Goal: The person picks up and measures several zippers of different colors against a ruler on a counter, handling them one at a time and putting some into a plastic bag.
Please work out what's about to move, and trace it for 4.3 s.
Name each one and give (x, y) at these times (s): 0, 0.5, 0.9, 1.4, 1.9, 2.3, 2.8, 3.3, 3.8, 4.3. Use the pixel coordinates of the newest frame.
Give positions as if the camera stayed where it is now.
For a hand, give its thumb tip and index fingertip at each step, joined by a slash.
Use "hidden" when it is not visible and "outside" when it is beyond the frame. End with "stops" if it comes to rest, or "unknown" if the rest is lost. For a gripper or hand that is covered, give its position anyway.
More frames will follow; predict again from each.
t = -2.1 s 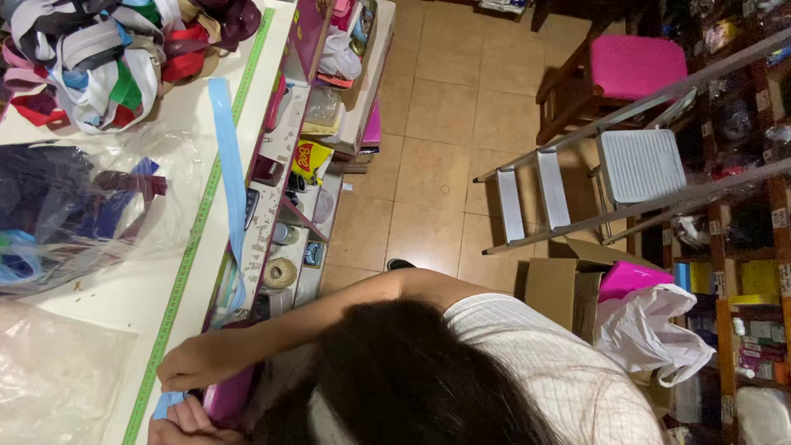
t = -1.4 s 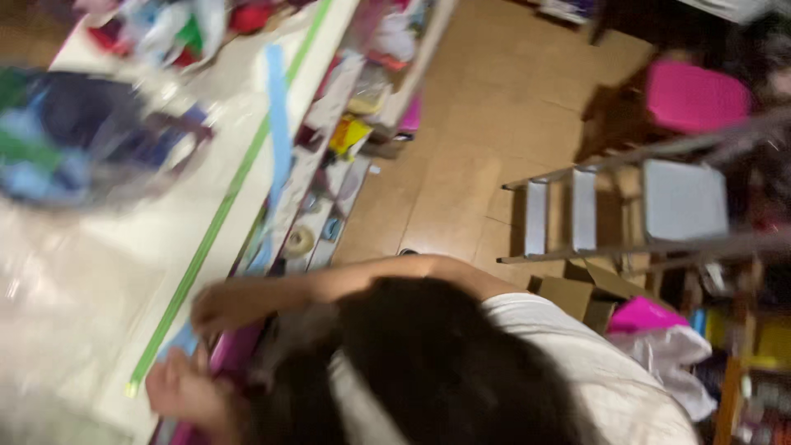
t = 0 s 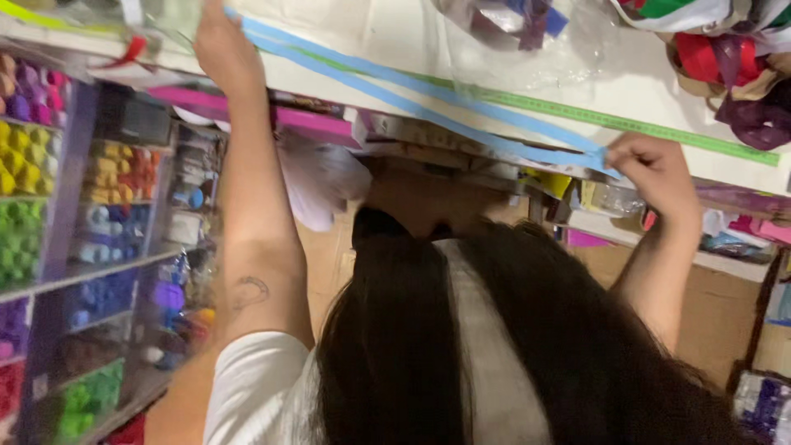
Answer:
light blue zipper: (420, 99) (417, 97) (412, 98) (443, 103) (447, 113) (432, 104) (441, 101) (439, 95) (436, 99) (439, 102)
left hand: (234, 21)/outside (569, 183)/(570, 142) (521, 152)/(527, 142) (473, 117)/(476, 119) (247, 59)/(248, 57) (221, 51)/(218, 52) (252, 51)/(254, 54) (250, 58)/(246, 47) (251, 62)/(253, 59) (274, 65)/(262, 53)
right hand: (606, 155)/(607, 167) (566, 163)/(566, 169) (547, 181)/(543, 165) (564, 185)/(569, 184) (631, 163)/(634, 161) (620, 152)/(620, 151) (606, 150)/(626, 143) (617, 154)/(620, 141) (619, 167)/(630, 146) (600, 165)/(621, 148)

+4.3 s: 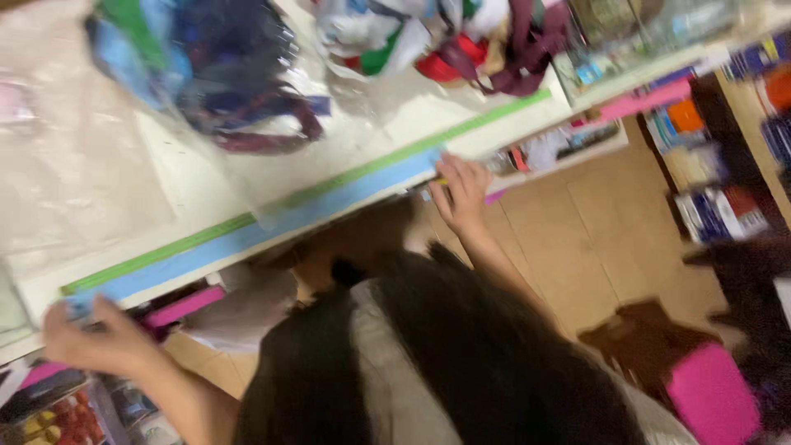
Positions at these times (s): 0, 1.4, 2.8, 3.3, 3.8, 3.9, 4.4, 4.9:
light blue zipper: (266, 227) (277, 236) (209, 65) hidden hidden hidden hidden hidden
clear plastic bag of zippers: (210, 74) (210, 74) (192, 70) (195, 63) (193, 70) stops
left hand: (94, 298)/(72, 299) (216, 276)/(249, 274) (240, 212)/(239, 217) (245, 211)/(226, 212) (319, 231)/(315, 231) (343, 222)/(339, 222) (438, 138)/(409, 177) (432, 102)/(418, 141)
right hand: (427, 183)/(430, 164) (335, 219)/(340, 217) (214, 65)/(225, 61) (209, 8)/(224, 3) (267, 114)/(265, 108) (287, 135)/(275, 114) (452, 123)/(444, 124) (473, 15)/(470, 0)

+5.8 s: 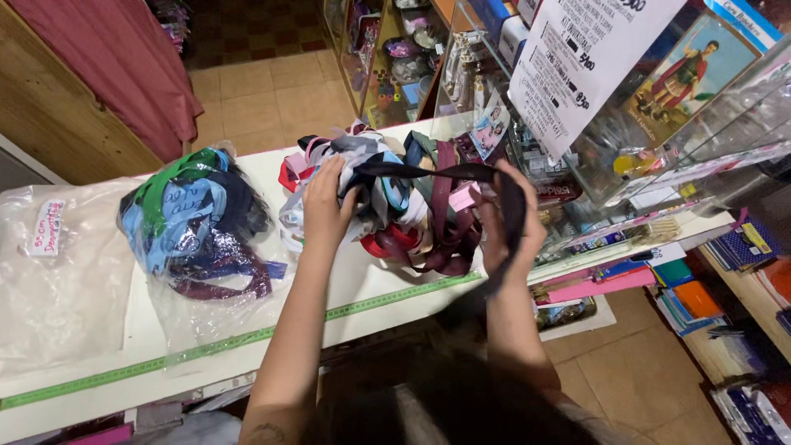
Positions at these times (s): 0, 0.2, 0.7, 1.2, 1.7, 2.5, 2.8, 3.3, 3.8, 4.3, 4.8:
black zipper: (494, 177) (519, 181) (664, 216) (479, 211) (322, 307) (280, 334) (267, 345) (264, 346) (264, 350) (268, 341) (192, 364)
left hand: (357, 189)/(343, 160) (358, 189)/(342, 162) (361, 193)/(337, 161) (401, 315)/(404, 317) outside (33, 436)/(42, 430) (32, 442)/(42, 439) outside (74, 442)/outside (36, 419)/(44, 426) (12, 395)/(11, 422)
right hand: (483, 201)/(502, 174) (507, 211)/(530, 181) (624, 247)/(680, 230) (454, 227)/(460, 215) (385, 224)/(392, 214) (343, 300)/(353, 287) (183, 409)/(176, 410) (71, 439)/outside outside (118, 407)/(147, 415) (280, 358)/(305, 372)

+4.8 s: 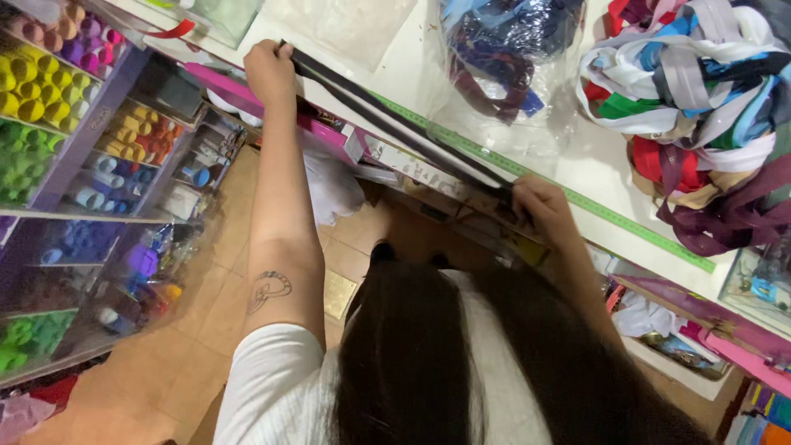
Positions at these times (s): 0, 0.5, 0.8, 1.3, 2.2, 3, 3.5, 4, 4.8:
black zipper: (402, 127) (391, 124) (402, 136) (385, 148) (407, 116) (425, 122) (416, 129) (417, 129) (431, 148)
left hand: (284, 45)/(278, 66) (447, 189)/(431, 181) (457, 192)/(444, 177) (361, 129)/(357, 131) (258, 34)/(254, 39) (286, 56)/(276, 45) (278, 65)/(268, 76) (280, 67)/(269, 74) (410, 158)/(411, 152)
right hand: (515, 185)/(519, 214) (470, 190)/(459, 190) (467, 201)/(450, 185) (496, 204)/(492, 192) (543, 187)/(545, 184) (552, 208)/(565, 199) (574, 225)/(583, 211) (581, 224)/(581, 213) (447, 161)/(451, 161)

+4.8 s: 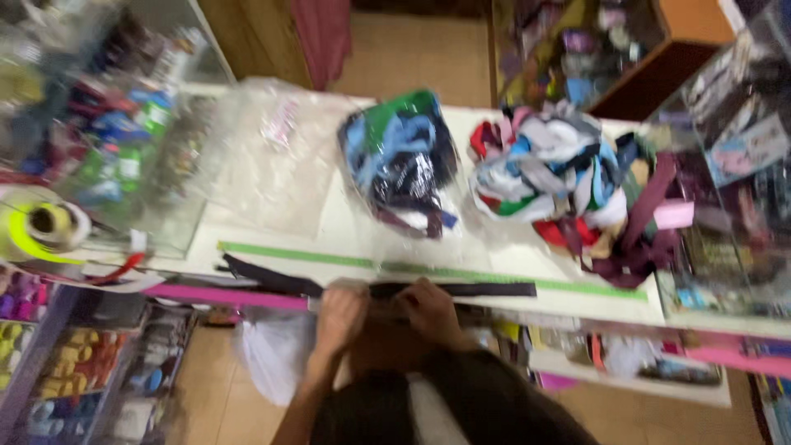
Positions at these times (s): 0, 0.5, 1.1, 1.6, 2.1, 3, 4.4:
black zipper: (381, 290) (414, 270) (420, 288) (369, 290) (425, 282) hidden hidden
left hand: (366, 303)/(365, 298) (397, 301)/(389, 302) (394, 327)/(397, 313) (364, 267)/(374, 274) (433, 289)/(433, 271) (372, 255)/(373, 260) (498, 284)/(495, 263)
right hand: (399, 298)/(402, 297) (402, 287)/(403, 279) (458, 263)/(465, 253) (402, 311)/(405, 304) (424, 309)/(426, 296) (412, 173)/(407, 169) (597, 271)/(581, 262)

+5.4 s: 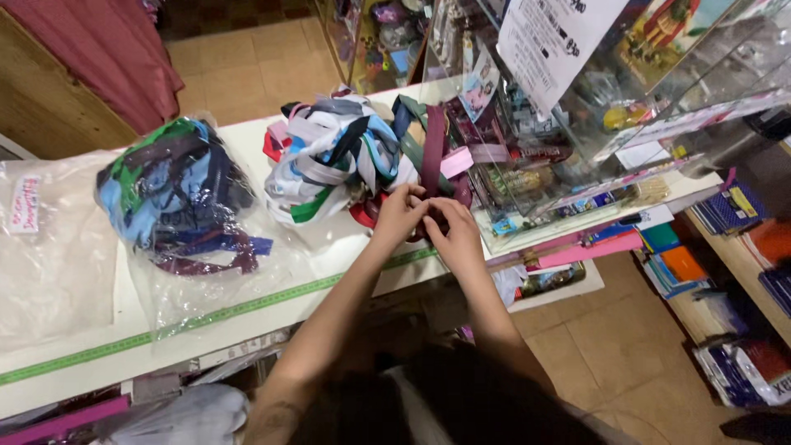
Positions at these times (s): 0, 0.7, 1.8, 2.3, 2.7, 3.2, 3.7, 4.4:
maroon zipper: (434, 146) (419, 147) (261, 242) (252, 308) (195, 383) outside (149, 384) (263, 362)
clear plastic bag of zippers: (183, 208) (183, 208) (183, 208) (183, 208) (183, 208) (183, 208) (183, 208) (178, 228)
left hand: (428, 204)/(422, 191) (410, 184)/(411, 193) (217, 219)/(234, 211) (191, 376)/(211, 370) (180, 440)/(146, 426) outside/(121, 443) outside (192, 280)/(119, 268)
right hand: (427, 219)/(429, 202) (446, 220)/(450, 206) (434, 208)/(428, 209) (294, 221)/(271, 226) (161, 353)/(150, 378) outside (302, 308)/(321, 306) (253, 267)/(249, 249)

